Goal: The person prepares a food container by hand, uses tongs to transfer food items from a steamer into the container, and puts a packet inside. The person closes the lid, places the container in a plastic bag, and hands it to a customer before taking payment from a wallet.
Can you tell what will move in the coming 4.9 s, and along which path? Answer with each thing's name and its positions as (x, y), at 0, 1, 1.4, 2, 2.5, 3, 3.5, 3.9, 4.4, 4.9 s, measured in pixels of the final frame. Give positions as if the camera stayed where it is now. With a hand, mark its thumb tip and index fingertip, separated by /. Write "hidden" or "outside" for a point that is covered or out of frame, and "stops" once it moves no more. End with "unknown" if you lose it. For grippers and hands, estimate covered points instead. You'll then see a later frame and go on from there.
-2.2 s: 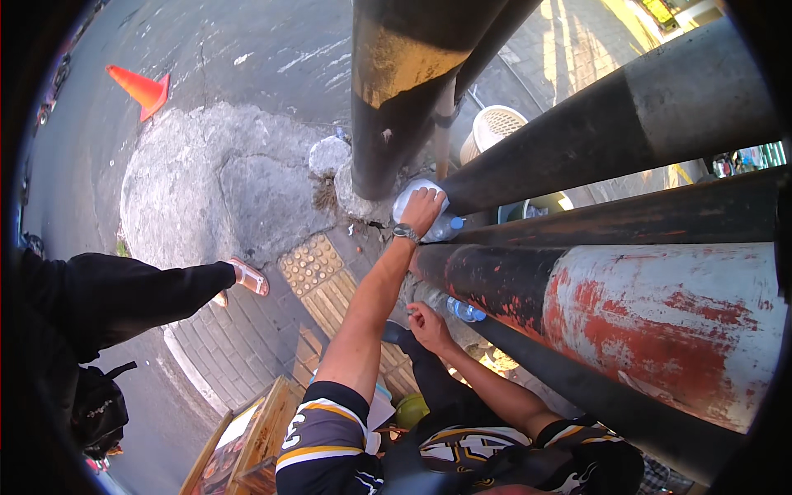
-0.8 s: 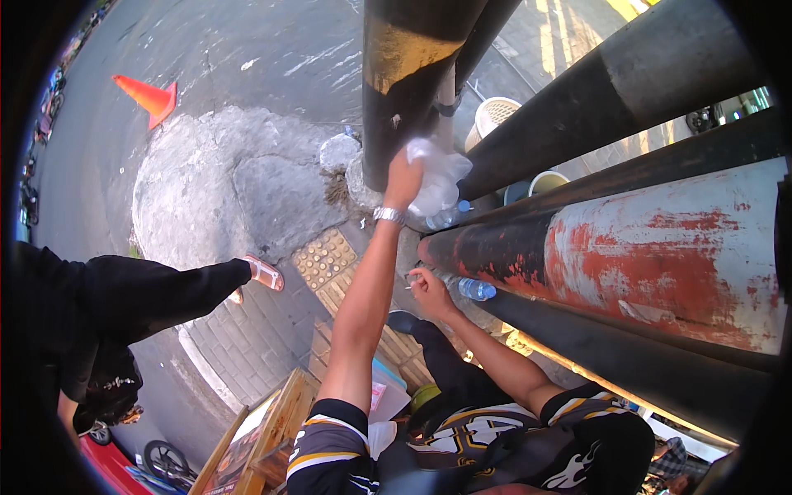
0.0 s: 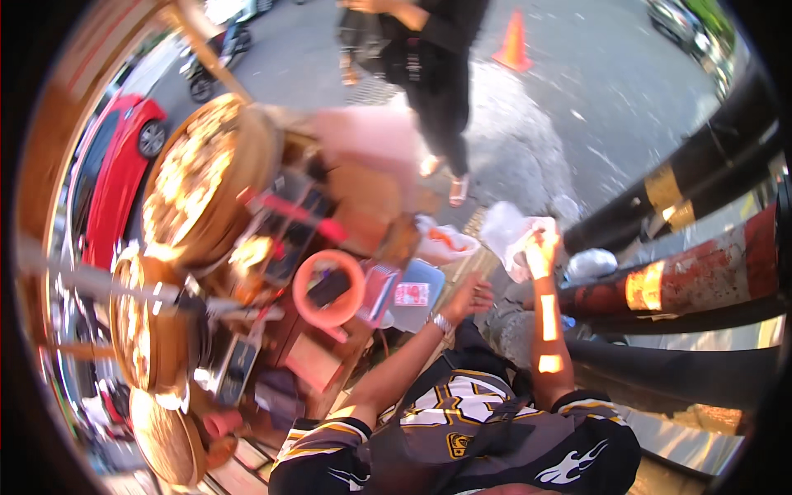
clear plastic bag: (511, 235) (335, 397) (346, 397) (346, 385) (350, 386) (362, 381) (363, 402) (359, 412) (348, 384) (329, 360)
red and tan food box: (312, 360) (312, 360) (312, 360) (312, 360) (312, 360) (312, 360) (312, 360) (309, 364) (280, 411) (329, 387)
left hand: (477, 272)/(487, 284) (304, 403)/(308, 396) (320, 405)/(323, 402) (342, 407)/(338, 405) (343, 407)/(334, 397) (350, 405)/(341, 398) (345, 412)/(338, 408) (335, 415)/(336, 409) (307, 385)/(317, 371) (303, 370)/(311, 360)
right hand: (529, 228)/(530, 225) (371, 413)/(372, 406) (369, 389)/(364, 373) (366, 399)/(354, 381) (359, 398)/(342, 383) (379, 402)/(370, 383) (306, 349)/(304, 330) (309, 369)/(296, 346) (302, 405)/(264, 393) (348, 386)/(317, 388)

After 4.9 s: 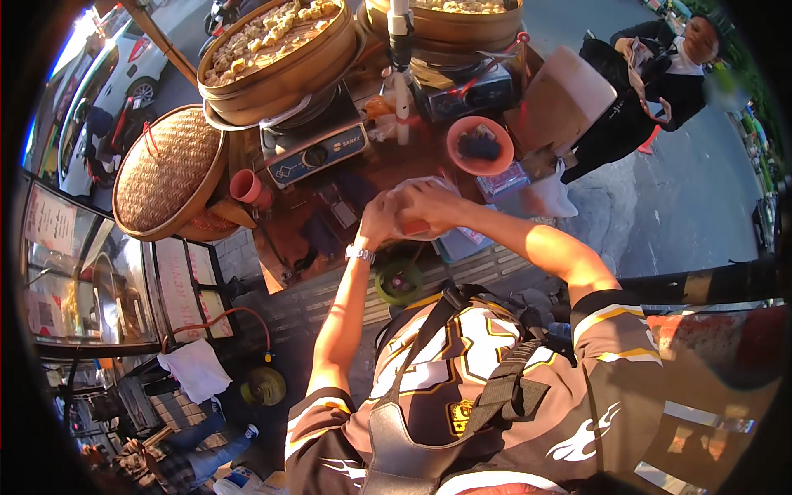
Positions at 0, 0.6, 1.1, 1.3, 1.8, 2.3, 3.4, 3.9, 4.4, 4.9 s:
clear plastic bag: (423, 204) (423, 198) (427, 190) (440, 190) (444, 199) (504, 197) (556, 178) (576, 176) (578, 163) (616, 144)
red and tan food box: (416, 222) (419, 200) (426, 201) (438, 198) (436, 204) (491, 205) (543, 197) (560, 194) (563, 185) (602, 163)
folded blue and pink banknotes: hidden hidden hidden hidden hidden hidden (667, 63) (667, 63) (658, 165) (659, 176)
left hand: (394, 195)/(402, 194) (386, 195)/(381, 193) (378, 164)/(375, 151) (406, 166)/(393, 140) (424, 169)/(427, 163) (522, 151)/(529, 144) (540, 180)/(566, 198) (537, 166)/(564, 181) (539, 160)/(564, 171) (582, 140)/(604, 153)
right hand: (423, 237)/(396, 218) (437, 193)/(446, 169) (472, 151)/(461, 139) (473, 154)/(470, 139) (458, 223)/(458, 219) (492, 182)/(458, 186) (580, 201)/(569, 193) (656, 163)/(647, 160) (660, 173)/(658, 169) (653, 184)/(647, 172)

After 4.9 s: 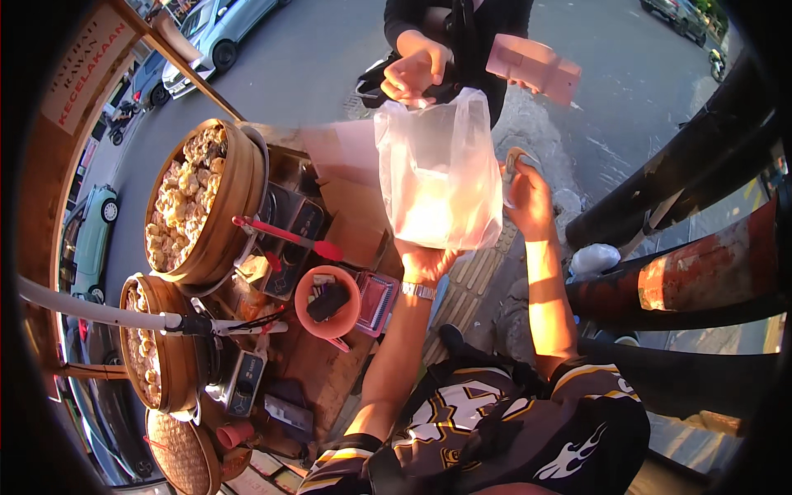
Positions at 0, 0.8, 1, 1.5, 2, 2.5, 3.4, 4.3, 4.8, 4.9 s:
clear plastic bag: (438, 176) (443, 132) stops
red and tan food box: (443, 208) (444, 159) (453, 122) hidden hidden hidden hidden hidden hidden hidden
black phone: (288, 412) (288, 412) (288, 412) (288, 412) (284, 408) (285, 415) (325, 365) (319, 380) stops
dark zippered wallet pouch: (287, 406) (287, 406) (287, 406) (287, 406) (287, 406) (287, 406) (287, 406) (296, 400) (298, 417) (304, 421)
folded blue and pink banknotes: (517, 163) (504, 146) (507, 170) (386, 359) (308, 362) (308, 368) (303, 383) stops
left hand: (400, 210)/(437, 192) (408, 163)/(446, 139) (419, 167)/(454, 153) (342, 398)/(330, 396) (308, 400)/(277, 416) (309, 415)/(278, 423) (358, 350)/(316, 351) (315, 443)/(309, 440) (307, 455)/(303, 453) (315, 459)/(311, 457)
right hand: (522, 168)/(505, 159) (502, 151)/(494, 142) (515, 166)/(507, 157) (391, 345)/(384, 342) (313, 347)/(303, 332) (326, 359)/(308, 352) (364, 359)/(357, 357) (320, 437)/(310, 436) (312, 401)/(307, 401) (299, 388)/(299, 383)

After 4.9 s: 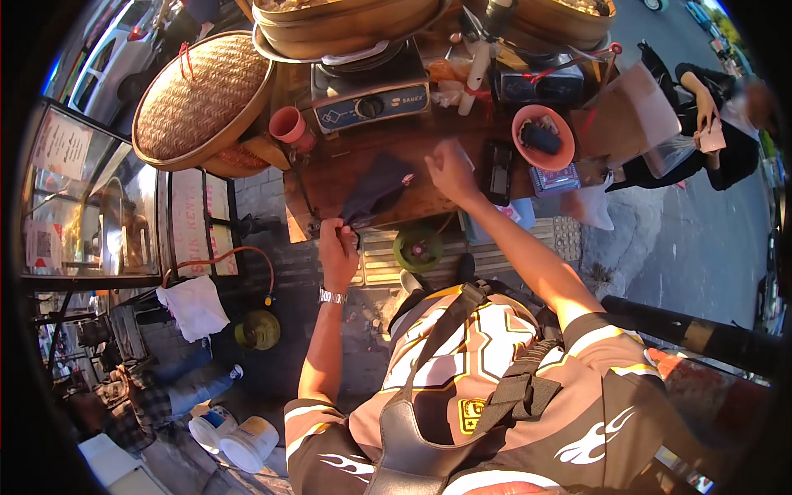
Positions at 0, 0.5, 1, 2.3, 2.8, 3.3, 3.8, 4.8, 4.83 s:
dark zippered wallet pouch: (376, 189) (394, 206) (422, 186) (379, 237) (386, 236) (402, 236) stops
pale purple banknote: hidden hidden hidden (424, 170) (416, 184) stops
left hand: (344, 232)/(345, 227) (386, 216)/(370, 204) (406, 209)/(411, 198) (373, 236)/(396, 228) (389, 240)/(373, 224) (402, 255)/(400, 242) (390, 250)/(396, 244) (404, 253)/(404, 240) (405, 252)/(404, 239)
right hand: (429, 159)/(437, 156) (402, 201)/(406, 200) (459, 180)/(458, 182) (426, 157)/(423, 160) (397, 230)/(392, 218) (412, 223)/(414, 220) (429, 224)/(408, 217) (415, 223)/(410, 210) (414, 224)/(409, 210)

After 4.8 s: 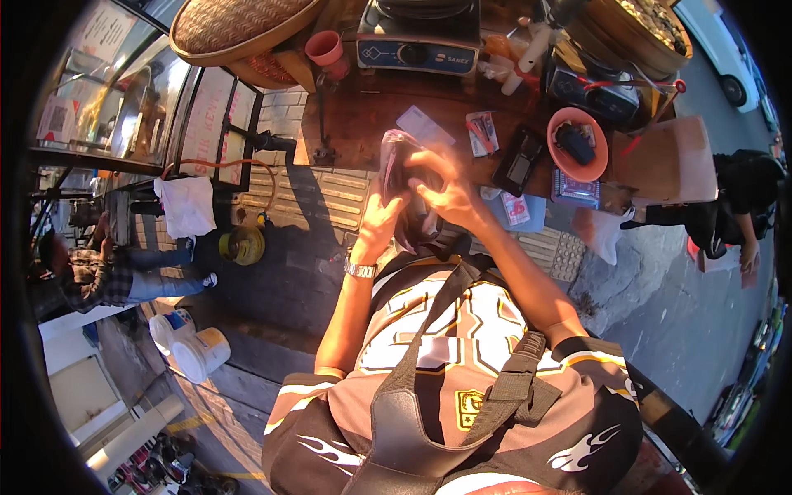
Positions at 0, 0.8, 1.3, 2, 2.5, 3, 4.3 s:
dark zippered wallet pouch: (406, 189) (408, 186) (408, 185) (397, 188) (392, 186) (349, 173) (381, 112)
pale purple banknote: (424, 127) (424, 127) (424, 127) (424, 127) (424, 127) (422, 136) (516, 111)
pale gray-green banknote: hidden hidden hidden (432, 131) (416, 120) (415, 122) (502, 111)
left hand: (401, 207)/(404, 193) (408, 191)/(395, 165) (403, 195)/(399, 177) (391, 193)/(376, 178) (392, 189)/(378, 173) (345, 167)/(362, 159) (499, 134)/(499, 131)
right hand: (417, 180)/(417, 164) (422, 174)/(424, 161) (415, 177)/(419, 167) (440, 121)/(445, 116) (406, 165)/(408, 161) (426, 119)/(432, 107) (507, 127)/(511, 123)

